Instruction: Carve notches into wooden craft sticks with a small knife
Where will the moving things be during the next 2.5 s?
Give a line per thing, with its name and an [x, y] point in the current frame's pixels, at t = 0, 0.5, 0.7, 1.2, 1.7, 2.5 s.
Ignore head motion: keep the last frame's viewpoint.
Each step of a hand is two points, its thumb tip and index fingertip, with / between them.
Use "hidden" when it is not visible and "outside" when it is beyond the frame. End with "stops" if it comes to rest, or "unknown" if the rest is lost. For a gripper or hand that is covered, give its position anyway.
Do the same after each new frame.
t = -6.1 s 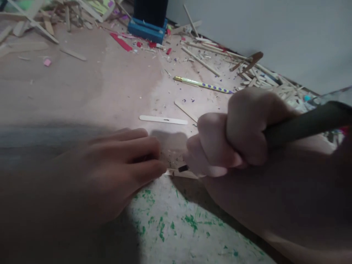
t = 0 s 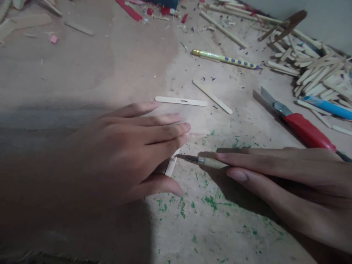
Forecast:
small wooden-handled carving knife: hidden [219, 166] [224, 161] [229, 112] [226, 122] [215, 145]
notched wooden craft stick: [174, 158] [174, 157] [175, 166] [175, 162] [177, 156] [179, 141]
left hand: [178, 166]/[183, 141] [187, 184]/[182, 140] [180, 165]/[183, 143] [172, 146]/[176, 153] [167, 140]/[175, 152] [165, 125]/[165, 147]

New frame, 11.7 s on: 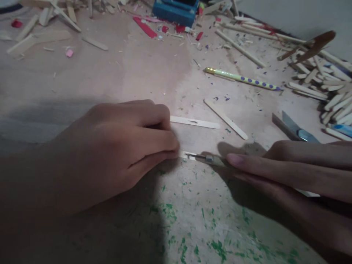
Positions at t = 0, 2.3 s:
left hand: [176, 136]/[172, 156] [174, 158]/[156, 178]
right hand: [260, 176]/[238, 162] [244, 177]/[225, 158]

